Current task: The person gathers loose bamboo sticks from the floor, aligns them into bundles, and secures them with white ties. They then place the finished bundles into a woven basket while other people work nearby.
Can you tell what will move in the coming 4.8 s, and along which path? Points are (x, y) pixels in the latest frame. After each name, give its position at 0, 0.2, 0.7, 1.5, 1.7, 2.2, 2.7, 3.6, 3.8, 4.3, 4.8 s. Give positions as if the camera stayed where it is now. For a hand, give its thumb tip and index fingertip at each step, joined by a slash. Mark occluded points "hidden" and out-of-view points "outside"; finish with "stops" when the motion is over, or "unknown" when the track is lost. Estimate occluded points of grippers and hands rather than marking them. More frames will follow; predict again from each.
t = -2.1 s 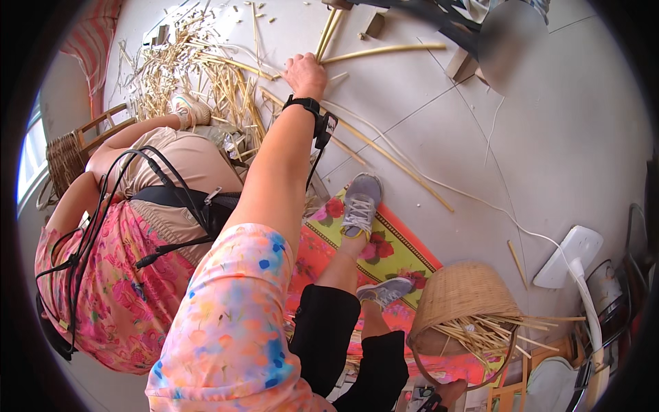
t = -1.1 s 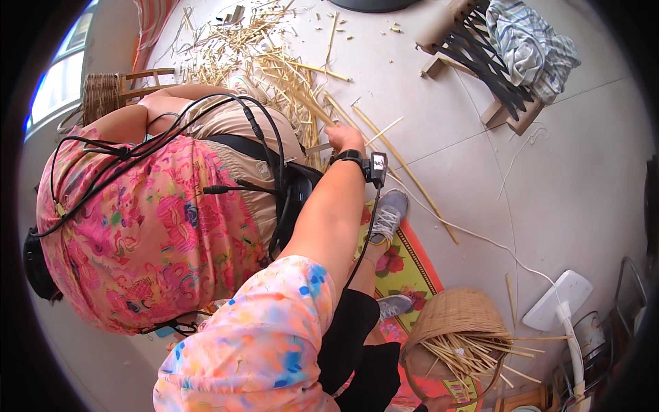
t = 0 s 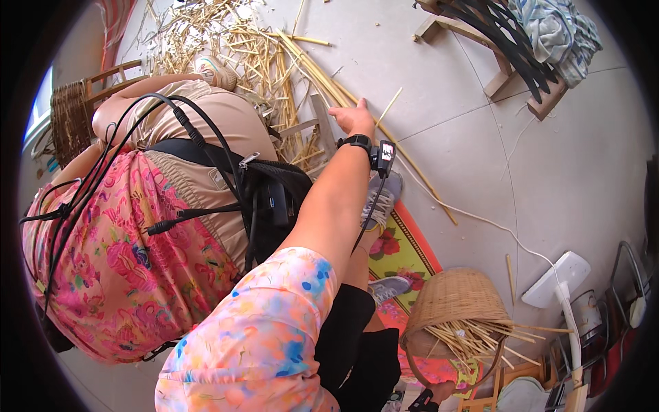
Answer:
woven basket with handle: (456, 324) (456, 321) (455, 324) (454, 324) (457, 327) (460, 334) (445, 362) (371, 381) (362, 374) (366, 359) (363, 334)
bunch of long bamboo sticks: (335, 91) (338, 94) (343, 48) (367, 58) (412, 111) (451, 207) (536, 290) (473, 317) (495, 319) (517, 288) (537, 250)
left hand: (363, 103)/(341, 112) (358, 104)/(351, 113) (353, 50)/(345, 52) (380, 51)/(382, 55) (437, 111)/(434, 112) (476, 238)/(472, 227) (518, 302)/(514, 300) (472, 311)/(479, 308) (491, 317)/(498, 313) (518, 280)/(526, 276) (528, 238)/(535, 236)
right hand: (449, 379)/(446, 379) (451, 374)/(447, 374) (455, 359)/(451, 361) (453, 366)/(447, 369) (445, 378)/(442, 380) (445, 370)/(447, 371) (419, 394)/(420, 396) (348, 389)/(345, 388) (345, 379)/(341, 377) (345, 369)/(342, 365) (331, 361)/(327, 362)

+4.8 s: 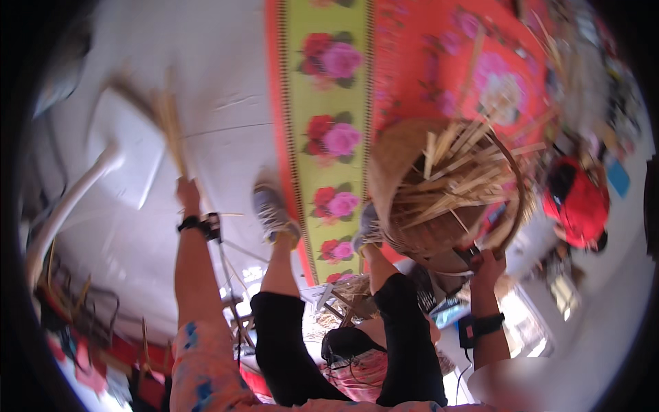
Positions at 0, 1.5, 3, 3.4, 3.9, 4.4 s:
woven basket with handle: (445, 191) (535, 225) (543, 40) (526, 31) (515, 32) (518, 19)
bunch of long bamboo sticks: (175, 144) (626, 179) hidden hidden hidden hidden
single bamboo stick: hidden (506, 154) (506, 154) (486, 152) (481, 163) (483, 173)
left hand: (194, 177)/(186, 177) (589, 282)/(591, 274) (575, 18)/(569, 10) unknown
right hand: (483, 249)/(489, 249) (529, 253)/(521, 243) (507, 162)/(504, 161) (479, 138)/(476, 139) (475, 148)/(471, 155) (476, 169)/(476, 166)

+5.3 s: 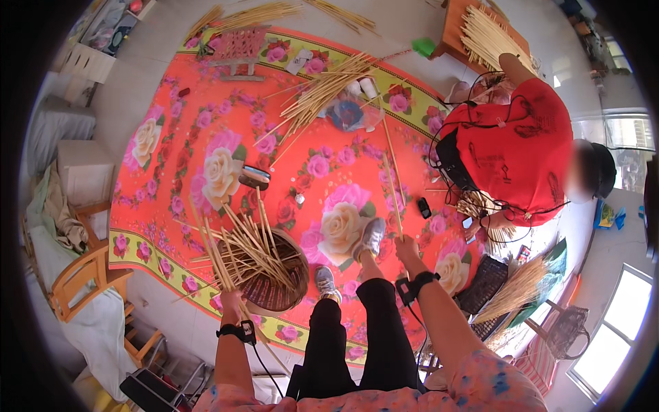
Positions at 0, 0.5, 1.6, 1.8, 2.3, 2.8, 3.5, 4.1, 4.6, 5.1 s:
woven basket with handle: (268, 270) (258, 269) (262, 274) (245, 276) (176, 256) (109, 127) outside outside outside outside
bunch of long bamboo sticks: (221, 270) (212, 282) (222, 287) (199, 286) (128, 267) (58, 140) outside outside outside outside
single bamboo stick: (393, 201) (414, 157) (410, 190) (421, 183) (415, 149) (388, 59) (405, 35) outside outside outside
single bamboo stick: (389, 139) (389, 139) (396, 177) (408, 171) (406, 126) (376, 13) outside outside outside outside
left hand: (240, 291)/(236, 288) (233, 306)/(229, 302) (244, 312)/(238, 310) (224, 310)/(222, 309) (151, 292)/(149, 295) (66, 153)/(64, 158) outside outside outside outside
right hand: (395, 237)/(398, 240) (404, 182)/(407, 186) (424, 223)/(432, 223) (443, 217)/(450, 218) (425, 195)/(432, 195) (406, 94)/(409, 100) (408, 64)/(409, 71) (354, 17)/(358, 27) (362, 4)/(360, 9) outside

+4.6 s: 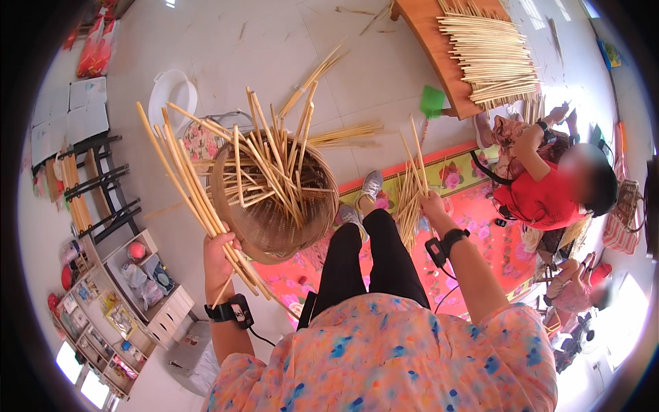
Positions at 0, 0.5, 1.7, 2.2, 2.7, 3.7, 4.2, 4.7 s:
woven basket with handle: (274, 198) (293, 124) (341, 126) (394, 155) (428, 169) (426, 143) (419, 148) (406, 149)
bunch of long bamboo sticks: (201, 206) (232, 125) (294, 88) (268, 81) (335, 122) (321, 142) stops
single bamboo stick: (419, 157) (398, 112) hidden hidden hidden hidden hidden hidden
single bamboo stick: (411, 165) (390, 113) hidden hidden hidden hidden hidden hidden
left hand: (230, 233)/(226, 227) (250, 154)/(249, 149) (296, 116)/(299, 112) (276, 93)/(276, 90) (330, 121)/(332, 120) (332, 127)/(329, 117) (304, 111)/(303, 108) (298, 104)/(296, 101)
right hand: (420, 194)/(421, 197) (395, 141)/(394, 144) (378, 163)/(380, 156) (426, 203)/(430, 197) (449, 222)/(451, 216) (446, 198)/(450, 190) (438, 200)/(442, 193) (427, 199)/(433, 191)

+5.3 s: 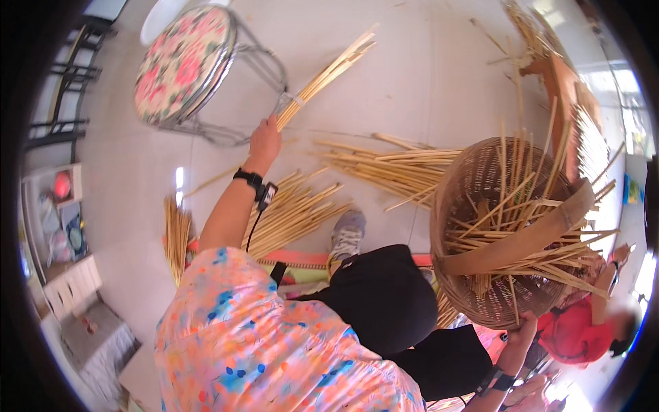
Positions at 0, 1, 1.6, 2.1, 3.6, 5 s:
woven basket with handle: (507, 233) (509, 230) (517, 216) (512, 221) (493, 246) (490, 245)
bamboo bundle with white tie: (319, 80) (303, 110) (136, 228) (163, 295) (153, 277) (153, 277)
long thin bent bamboo stick: (211, 181) (211, 181) (211, 181) (211, 181) (281, 156) (286, 151)
left hand: (277, 132)/(275, 120) (287, 130)/(286, 124) (181, 232)/(174, 230) (193, 292)/(190, 298) (278, 136)/(278, 137) (305, 122)/(300, 122)
right hand: (521, 314)/(523, 301) (518, 328)/(528, 311) (528, 310)/(531, 298) (528, 302)/(535, 294) (523, 310)/(527, 301) (522, 310)/(529, 295)

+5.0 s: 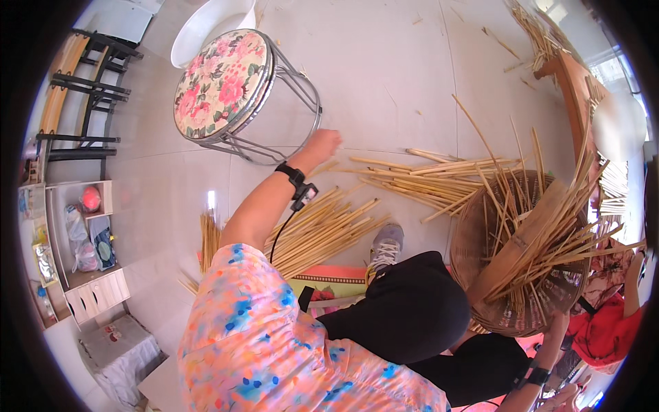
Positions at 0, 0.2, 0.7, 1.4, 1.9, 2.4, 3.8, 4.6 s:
woven basket with handle: (520, 252) (519, 252) (521, 251) (514, 226) (516, 219) (519, 219) (525, 232) (512, 218)
handful of bamboo sticks: (535, 237) (535, 237) (535, 237) (535, 237) (535, 237) (525, 185) (533, 175) (534, 123)
long thin bent bamboo stick: (324, 168) (312, 176) (290, 190) (290, 190) (290, 190) (290, 190) (290, 190) hidden
left hand: (340, 141)/(335, 142) (380, 116)/(375, 97) (295, 156)/(291, 149) (467, 175)/(455, 151) (472, 168)/(469, 163) (490, 205)/(496, 197) (533, 186)/(531, 172) (519, 96)/(518, 89)
right hand: (554, 314)/(560, 298) (552, 313)/(559, 295) (553, 309)/(558, 296) (540, 273)/(569, 263) (581, 255)/(573, 261) (558, 256)/(577, 237) (524, 265)/(563, 246) (533, 255)/(568, 238)

